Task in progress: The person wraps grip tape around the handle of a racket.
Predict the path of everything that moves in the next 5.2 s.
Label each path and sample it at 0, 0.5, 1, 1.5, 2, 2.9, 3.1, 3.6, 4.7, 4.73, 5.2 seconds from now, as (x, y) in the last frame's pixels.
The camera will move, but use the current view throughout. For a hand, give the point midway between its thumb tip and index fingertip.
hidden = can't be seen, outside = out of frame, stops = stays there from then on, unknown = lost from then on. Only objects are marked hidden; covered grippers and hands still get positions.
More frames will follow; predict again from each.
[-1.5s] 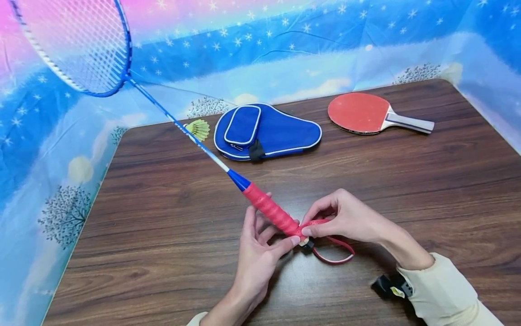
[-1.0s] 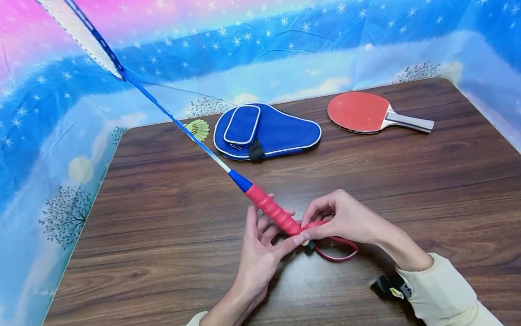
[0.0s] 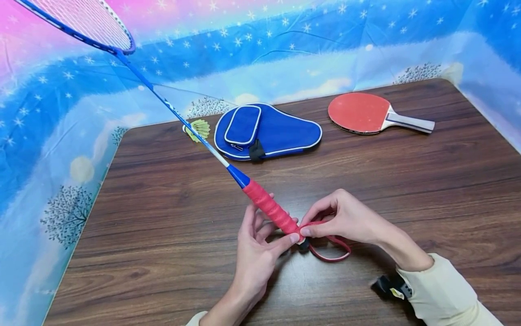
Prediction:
blue and white badminton racket: (177, 113) (161, 127) (175, 134) (172, 128) (169, 128) (159, 141) (159, 141) (168, 130) (167, 147) (168, 147) (168, 141)

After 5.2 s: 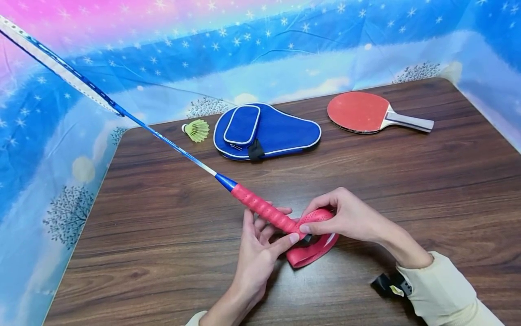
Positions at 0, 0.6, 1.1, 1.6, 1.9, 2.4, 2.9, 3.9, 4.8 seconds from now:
blue and white badminton racket: (167, 141) (162, 135) (162, 145) (167, 144) (153, 143) (145, 137) (151, 149) (141, 145) (153, 130)

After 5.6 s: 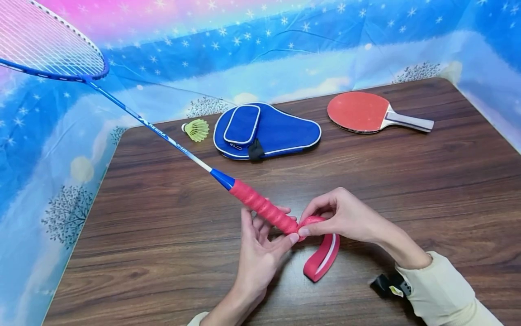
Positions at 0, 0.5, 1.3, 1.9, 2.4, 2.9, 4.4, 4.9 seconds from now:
blue and white badminton racket: (151, 128) (155, 142) (167, 155) (188, 157) (181, 165) (177, 170) (187, 166) (175, 161)
red grip tape: (329, 245) (328, 245) (328, 247) (328, 251) (332, 252) (333, 253) (340, 233) (337, 228)
left hand: (276, 214) (276, 215) (281, 216) (289, 222) (289, 225) (290, 226) (298, 236) (297, 234)
right hand: (295, 225) (296, 225) (302, 225) (308, 229) (310, 234) stops

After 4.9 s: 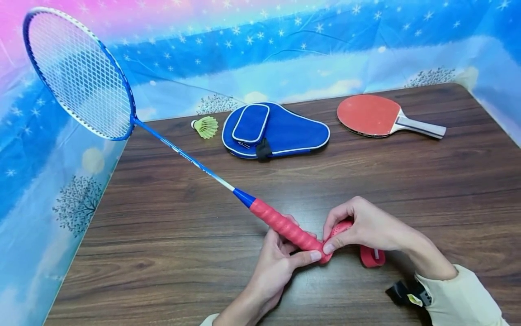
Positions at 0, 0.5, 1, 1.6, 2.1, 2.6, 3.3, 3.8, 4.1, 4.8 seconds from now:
blue and white badminton racket: (185, 156) (188, 174) (198, 168) (189, 171) (192, 158) (188, 161) (188, 159) (181, 162) (188, 162) (181, 172)
left hand: (303, 235) (302, 233) (294, 223) (285, 218) (287, 217) (284, 216) (284, 215) (279, 210) stops

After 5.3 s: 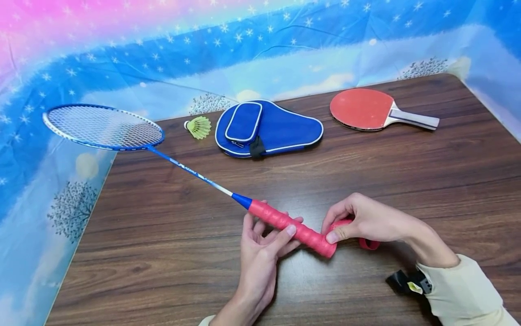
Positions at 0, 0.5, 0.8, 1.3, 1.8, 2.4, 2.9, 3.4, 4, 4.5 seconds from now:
blue and white badminton racket: (190, 171) (187, 174) (190, 173) (185, 171) (181, 168) (186, 168) (188, 166) (198, 162) (190, 169) (194, 175)
right hand: (319, 234) (317, 233) (319, 235) (318, 233) (319, 239) (320, 239) (317, 242) (321, 244) (322, 241) (322, 236)

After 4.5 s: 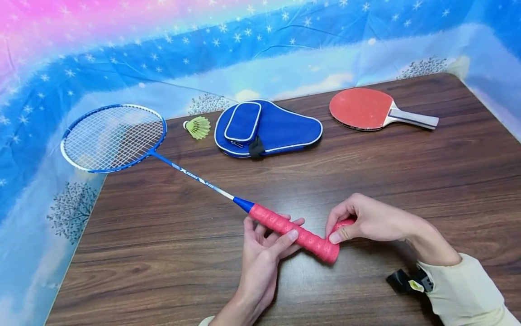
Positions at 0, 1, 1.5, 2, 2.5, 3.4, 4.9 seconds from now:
blue and white badminton racket: (193, 176) (204, 166) (199, 170) (187, 172) (188, 174) (182, 182) (193, 173)
red grip tape: (344, 225) (339, 239) (337, 238) (337, 228) (337, 230) (343, 223) (345, 228)
right hand: (321, 236) (318, 250) (320, 250) (320, 237) (318, 240) (323, 234) (325, 243)

